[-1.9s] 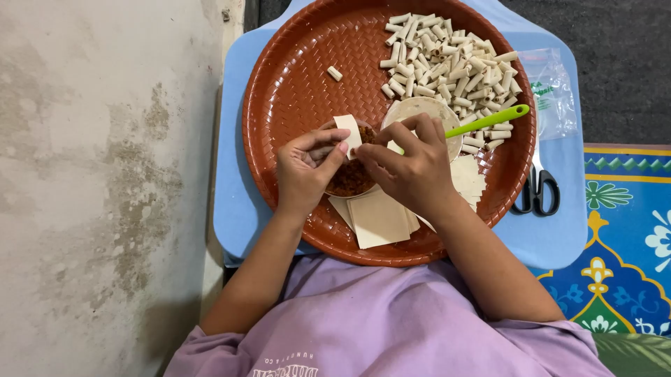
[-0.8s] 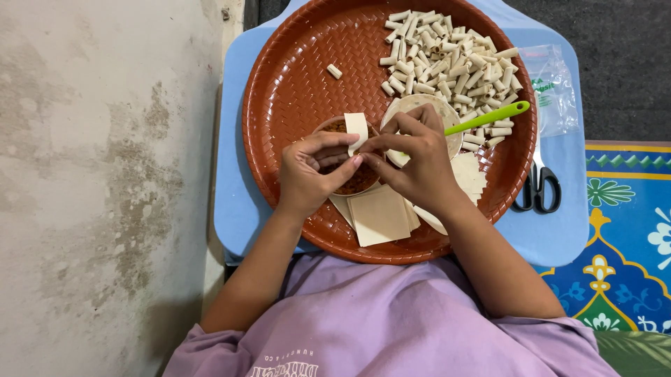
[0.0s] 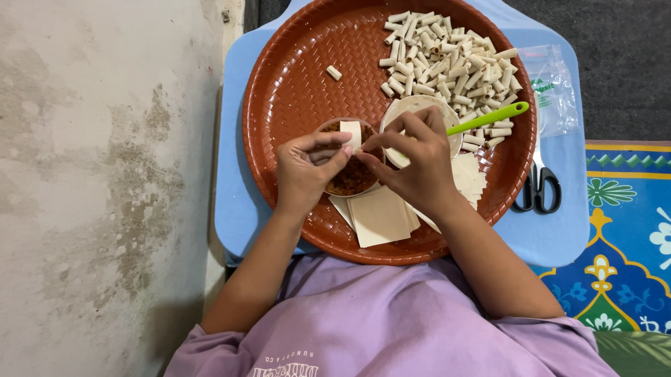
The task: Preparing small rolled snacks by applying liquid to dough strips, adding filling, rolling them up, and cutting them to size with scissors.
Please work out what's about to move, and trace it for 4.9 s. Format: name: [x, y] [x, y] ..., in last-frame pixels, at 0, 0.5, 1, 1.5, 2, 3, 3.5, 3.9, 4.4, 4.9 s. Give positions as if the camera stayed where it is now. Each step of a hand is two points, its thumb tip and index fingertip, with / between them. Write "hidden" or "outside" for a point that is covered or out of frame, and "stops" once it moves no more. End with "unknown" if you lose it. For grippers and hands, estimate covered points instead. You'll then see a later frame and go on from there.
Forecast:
right hand: [361, 153]/[366, 144] [369, 141]/[366, 154] [359, 149]/[364, 149] [358, 155]/[366, 150] [366, 142]/[359, 149] [361, 149]/[360, 142] [364, 144]/[361, 138] [365, 138]/[359, 143] [366, 137]/[364, 142] [361, 146]/[365, 147]

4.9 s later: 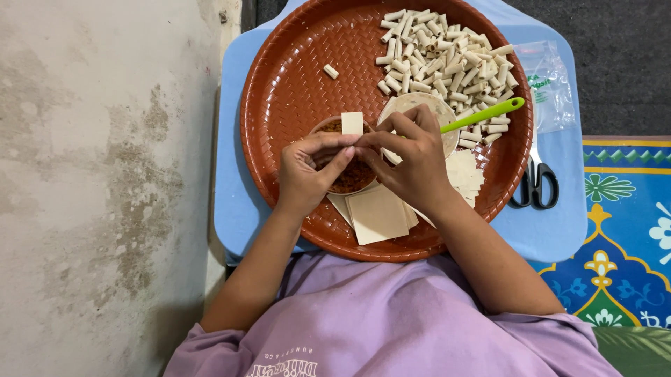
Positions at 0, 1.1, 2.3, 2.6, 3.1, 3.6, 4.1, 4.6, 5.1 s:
cream dough strip wrapper: [352, 128] [346, 132] [350, 134] [353, 131] [357, 135] [349, 134] [350, 136] [336, 127] [334, 130]
left hand: [354, 150]/[355, 139] [346, 143]/[346, 135] [340, 145]/[348, 137] [353, 151]/[352, 139] [355, 151]/[357, 143] [343, 140]/[337, 118] [343, 142]/[316, 108] [330, 132]/[304, 106] [336, 141]/[309, 105]
right hand: [359, 144]/[363, 145] [363, 136]/[361, 144] [364, 135]/[363, 145] [366, 133]/[362, 149] [358, 150]/[362, 151] [366, 139]/[365, 136] [355, 148]/[365, 133] [360, 144]/[360, 141] [503, 122]/[505, 111]

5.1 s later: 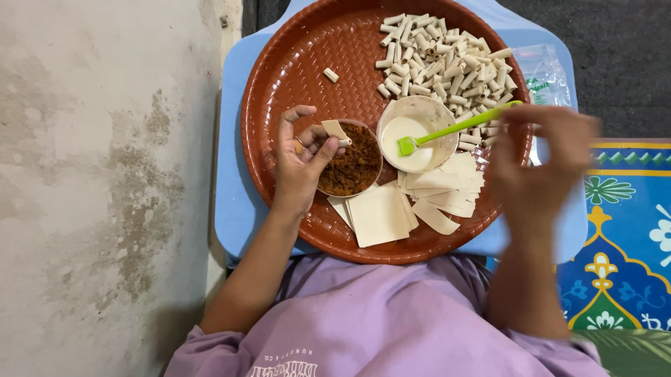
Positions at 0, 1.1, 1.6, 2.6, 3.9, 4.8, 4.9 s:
cream dough strip wrapper: [337, 133] [341, 136] [343, 143] [347, 146] [350, 143] [355, 145] [350, 141]
black-handled scissors: [535, 157] [595, 196] [444, 215] [439, 210] [445, 208] [447, 206] [466, 211]
left hand: [338, 144]/[311, 109] [342, 147]/[313, 107] [343, 149]/[315, 108] [345, 150]/[319, 110] [351, 149]/[324, 108] [354, 149]/[329, 108] [349, 146]/[325, 109]
right hand: [504, 124]/[506, 113] [598, 238]/[609, 182] [474, 249]/[454, 213] [467, 242]/[449, 208] [477, 235]/[456, 202] [478, 232]/[459, 200] [503, 242]/[481, 206]

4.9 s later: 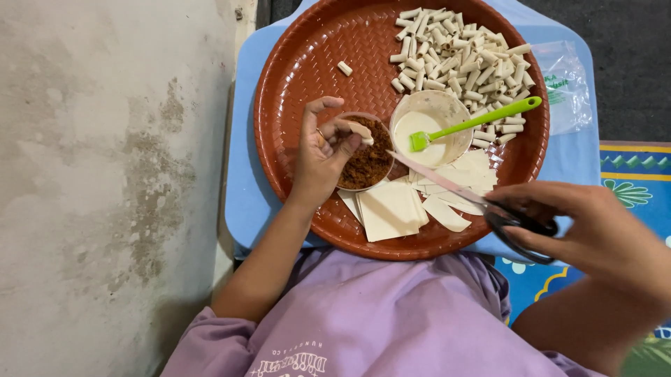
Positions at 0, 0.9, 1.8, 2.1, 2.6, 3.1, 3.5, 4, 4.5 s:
cream dough strip wrapper: [363, 135] [364, 128] [382, 128] [384, 137] [382, 144] [390, 158] [383, 138] [376, 119] [380, 121]
black-handled scissors: [482, 204] [537, 169] stops
green silicone brush: [476, 121] [476, 121] [476, 121] [476, 121] [476, 121] [476, 121] [476, 121] [463, 132] [460, 123]
left hand: [362, 140]/[338, 102] [361, 139]/[339, 106] [379, 142]/[384, 132] [382, 142]/[360, 104] [379, 154]/[337, 101] [389, 166]/[335, 98] [376, 145]/[350, 122] [372, 125]/[351, 141] [379, 123]/[358, 143]
right hand: [515, 240]/[493, 203] [557, 158]/[578, 133] [396, 136]/[392, 141] [395, 141]/[394, 143] [379, 159]/[375, 143] [382, 169]/[380, 149] [531, 119]/[637, 107] [476, 126]/[477, 108] [470, 124]/[459, 125]

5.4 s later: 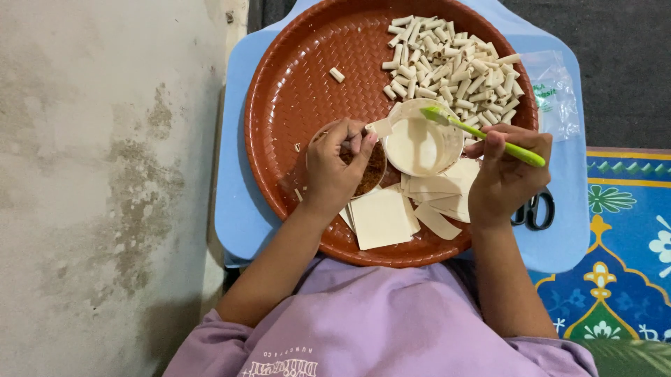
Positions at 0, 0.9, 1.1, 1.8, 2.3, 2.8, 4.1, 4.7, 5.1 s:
cream dough strip wrapper: [377, 129] [389, 132] [388, 133] [390, 134] [389, 134] [394, 137] stops
green silicone brush: [480, 135] [498, 151] [499, 139] [502, 149] [501, 145] [494, 143] [488, 151] [495, 153] [495, 152]
left hand: [374, 136]/[362, 145] [385, 139]/[374, 144] [383, 141]/[373, 143] [384, 139]/[371, 143] [386, 139]/[372, 141] [390, 142]/[378, 140] stops
right hand: [493, 136]/[506, 140] [542, 153]/[542, 147] [548, 128]/[538, 140] [577, 133]/[548, 149] [591, 144]/[537, 153] [585, 147]/[536, 151] [572, 161]/[529, 163] [574, 158]/[532, 168] [571, 156]/[529, 167]

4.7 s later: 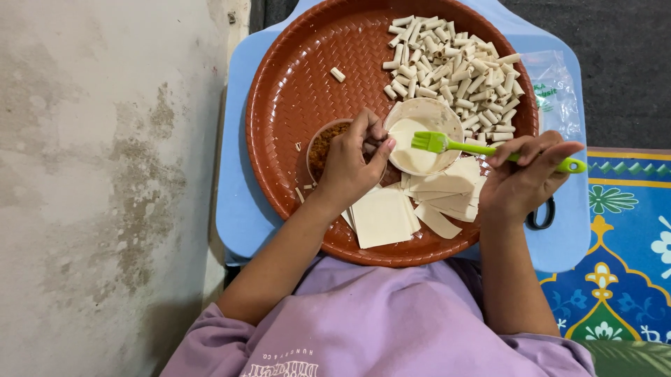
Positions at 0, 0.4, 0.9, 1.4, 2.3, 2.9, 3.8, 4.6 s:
cream dough strip wrapper: [397, 137] [397, 137] [406, 145] [411, 156] [406, 144] stops
green silicone brush: [496, 153] [496, 152] [486, 151] [476, 142] [471, 138] stops
left hand: [391, 145]/[380, 137] [392, 145]/[380, 139] [399, 149]/[386, 139] [402, 157]/[409, 153] [400, 146]/[375, 141] [401, 148]/[379, 137] [403, 150]/[380, 139] [409, 157]/[379, 142]
right hand: [575, 158]/[533, 168] [571, 156]/[529, 167] [544, 136]/[514, 141] [497, 121]/[531, 110] [414, 153]/[409, 155] [417, 147]/[414, 149] [419, 149]/[415, 154] [416, 144]/[418, 147]

